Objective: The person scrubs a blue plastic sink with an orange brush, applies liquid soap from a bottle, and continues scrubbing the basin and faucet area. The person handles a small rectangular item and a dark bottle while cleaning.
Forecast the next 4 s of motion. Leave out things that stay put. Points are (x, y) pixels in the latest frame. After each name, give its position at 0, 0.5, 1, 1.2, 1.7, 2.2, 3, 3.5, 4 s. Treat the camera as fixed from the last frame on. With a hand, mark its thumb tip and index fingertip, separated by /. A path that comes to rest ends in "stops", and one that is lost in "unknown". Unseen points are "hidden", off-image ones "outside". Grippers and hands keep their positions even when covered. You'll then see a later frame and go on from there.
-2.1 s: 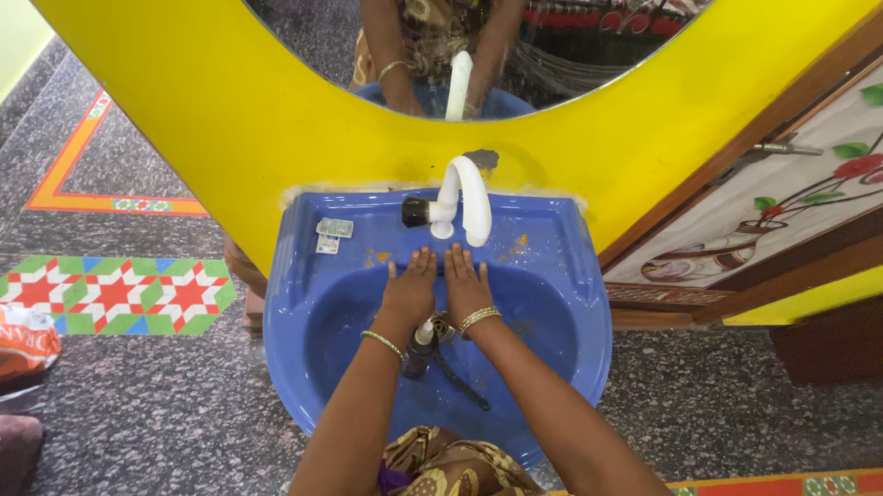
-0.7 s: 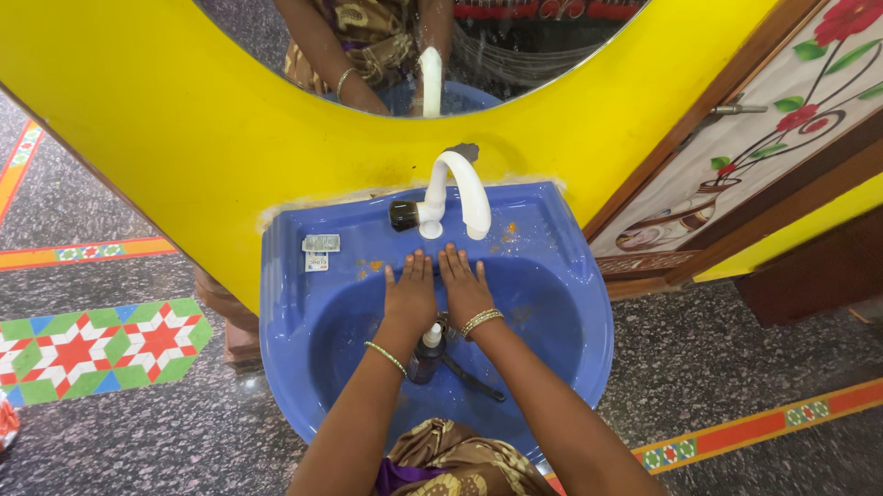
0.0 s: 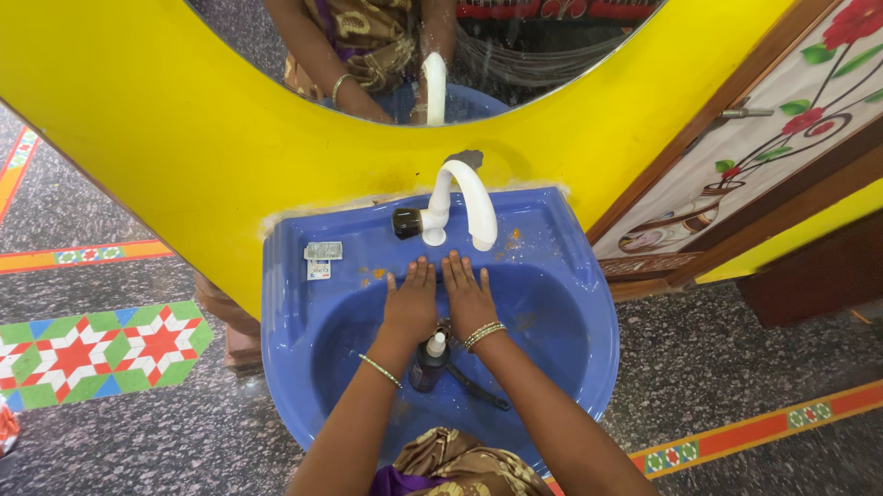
left hand: (428, 307)/(427, 265) (424, 305)/(428, 267) (424, 301)/(428, 268) (425, 301)/(428, 268) (423, 302)/(426, 269) (412, 244)/(387, 240) (410, 203)/(406, 225) (409, 208)/(398, 214) (404, 207)/(401, 216)
right hand: (454, 307)/(446, 258) (459, 302)/(446, 258) (460, 303)/(445, 259) (459, 303)/(445, 258) (459, 304)/(444, 259) (460, 304)/(445, 257) (454, 313)/(445, 257) (453, 303)/(443, 259) (461, 243)/(456, 250)

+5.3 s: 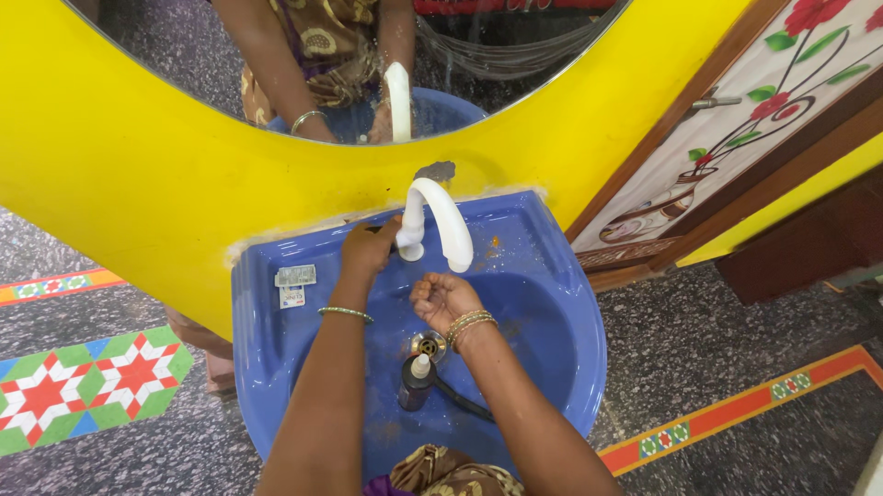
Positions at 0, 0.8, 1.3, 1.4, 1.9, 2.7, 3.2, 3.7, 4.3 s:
yellow and white sachet: (291, 296) (291, 296) (291, 296) (291, 296) (291, 296) hidden hidden hidden (323, 288)
left hand: (400, 219)/(390, 250) (398, 233)/(382, 229) (399, 234)/(382, 229) (400, 229)/(385, 226) (400, 228)/(385, 222) (342, 250)/(334, 235) (302, 283)/(309, 266) (297, 289)/(302, 282) (305, 286)/(294, 268)
right hand: (430, 276)/(432, 280) (522, 193)/(515, 216) (528, 128)/(532, 161) (486, 155)/(502, 178) (572, 189)/(573, 224) (396, 285)/(389, 274) (369, 267)/(361, 242) (404, 299)/(392, 283) (455, 328)/(451, 314)

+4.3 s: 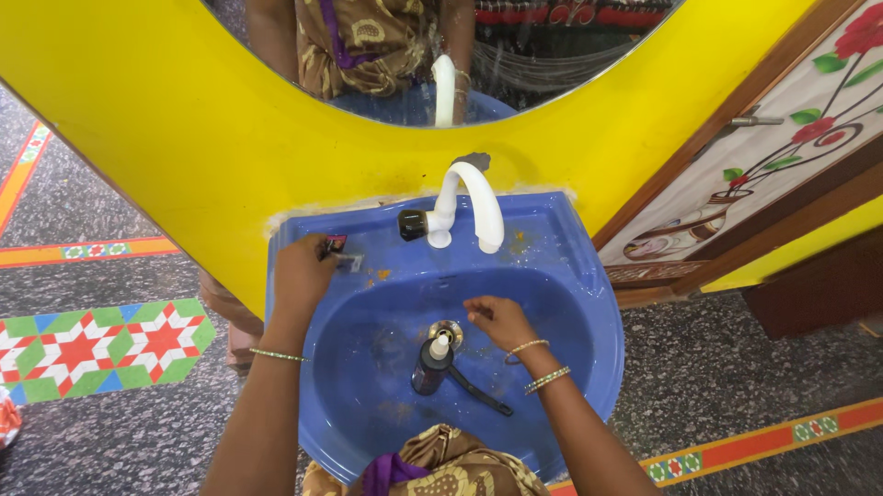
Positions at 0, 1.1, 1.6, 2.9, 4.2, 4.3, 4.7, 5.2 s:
orange scrub brush with black handle: (472, 389) (472, 389) (472, 389) (489, 331) (493, 338) stops
black and pink sachet with grey back: (333, 245) (475, 307) (465, 327) (442, 287) (468, 292) (469, 289) (475, 295) (479, 290)
left hand: (334, 258)/(325, 241) (463, 294)/(459, 293) (466, 308)/(461, 308) (443, 291)/(438, 292) (460, 288)/(454, 286) (464, 287)/(458, 277) (471, 294)/(469, 288) (475, 293)/(472, 287)
right hand: (470, 316)/(467, 304) (475, 294)/(469, 301) (461, 317)/(463, 322) (499, 359)/(486, 350) stops

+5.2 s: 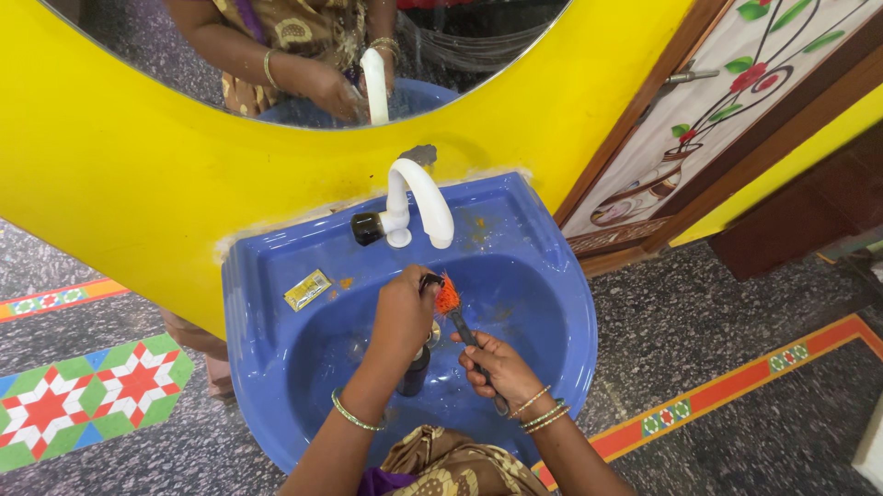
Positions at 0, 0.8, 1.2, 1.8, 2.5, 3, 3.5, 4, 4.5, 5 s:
orange scrub brush with black handle: (462, 324) (476, 313) (469, 318) (468, 320) (470, 317) (481, 317) (479, 326) (485, 321) (473, 316) (463, 319)
black and pink sachet with grey back: (430, 282) (451, 310) (442, 295) (442, 288) (444, 299) (398, 294) (351, 322) hidden hidden hidden
left hand: (435, 283)/(431, 278) (444, 311)/(455, 303) (436, 285)/(424, 304) (443, 293)/(435, 293) (432, 304)/(435, 302) (397, 288)/(390, 297) (356, 320)/(354, 320) (347, 331)/(356, 320) (358, 307)/(352, 307) (360, 324)/(354, 306)
right hand: (467, 350)/(452, 339) (482, 339)/(466, 329) (475, 344)/(460, 333) (474, 346)/(458, 335) (476, 344)/(461, 334) (486, 340)/(473, 331) (484, 348)/(474, 344) (487, 339)/(485, 341) (478, 330)/(481, 315) (480, 331)/(475, 326)

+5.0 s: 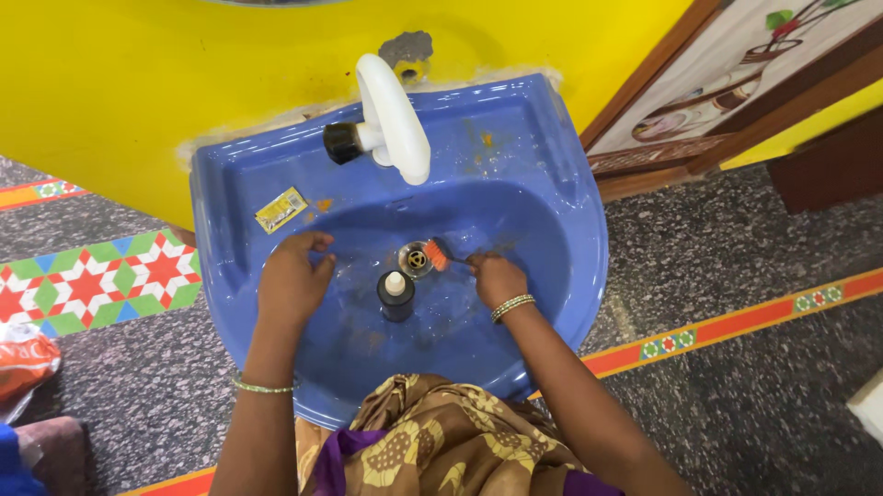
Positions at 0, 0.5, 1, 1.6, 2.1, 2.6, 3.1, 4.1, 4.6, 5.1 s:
orange scrub brush with black handle: (454, 258) (430, 245) (428, 239) (439, 236) (426, 238) (423, 240) (426, 240) (465, 253) (433, 270) (437, 273)
dark bottle with white nozzle: (396, 296) (396, 293) (388, 288) (403, 255) (373, 253) (235, 147) (215, 150) (215, 168) stops
yellow and white sachet: (280, 209) (280, 209) (280, 209) (280, 209) (280, 209) (280, 209) (280, 209) (280, 209) (280, 209) (305, 212)
left hand: (331, 259)/(326, 239) (403, 312)/(399, 255) (382, 308)/(375, 262) (378, 269)/(364, 234) (391, 272)/(364, 239) (284, 153)/(213, 125) (260, 153)/(170, 132) (261, 222)/(215, 213) (252, 228)/(257, 222) (292, 221)/(288, 210)
right hand: (474, 269)/(470, 264) (457, 255)/(437, 242) (449, 246)/(435, 241) (454, 243)/(440, 234) (451, 245)/(434, 237) (446, 247)/(428, 239) (445, 247)/(432, 239) (483, 258)/(471, 253) (455, 277)/(444, 269) (454, 280)/(444, 271)

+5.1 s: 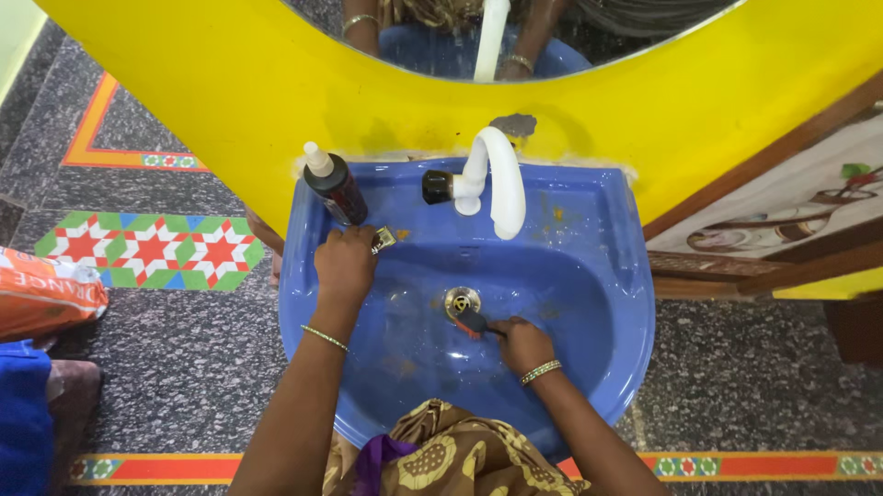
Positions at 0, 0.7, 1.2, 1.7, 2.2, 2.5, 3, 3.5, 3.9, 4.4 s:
orange scrub brush with black handle: (483, 325) (481, 315) (480, 319) (479, 317) (546, 257) (569, 247) (563, 246) (474, 245) (542, 238) (559, 235)
yellow and white sachet: (378, 240) (344, 270) (267, 245) (271, 221) (277, 277) (283, 281) stops
left hand: (371, 247)/(370, 236) (346, 273)/(345, 272) (270, 241)/(263, 235) (267, 220)/(267, 221) (314, 279)/(269, 273) (317, 284)/(269, 272) (312, 282)/(268, 271) (314, 284)/(270, 272) (311, 283)/(270, 271) (308, 278)/(272, 272)
right hand: (498, 337)/(490, 325) (496, 330)/(489, 315) (496, 331)/(490, 317) (494, 333)/(489, 317) (555, 299)/(550, 267) (570, 285)/(578, 251) (568, 279)/(559, 247) (488, 279)/(485, 253) (547, 253)/(550, 251) (514, 234)/(514, 246)

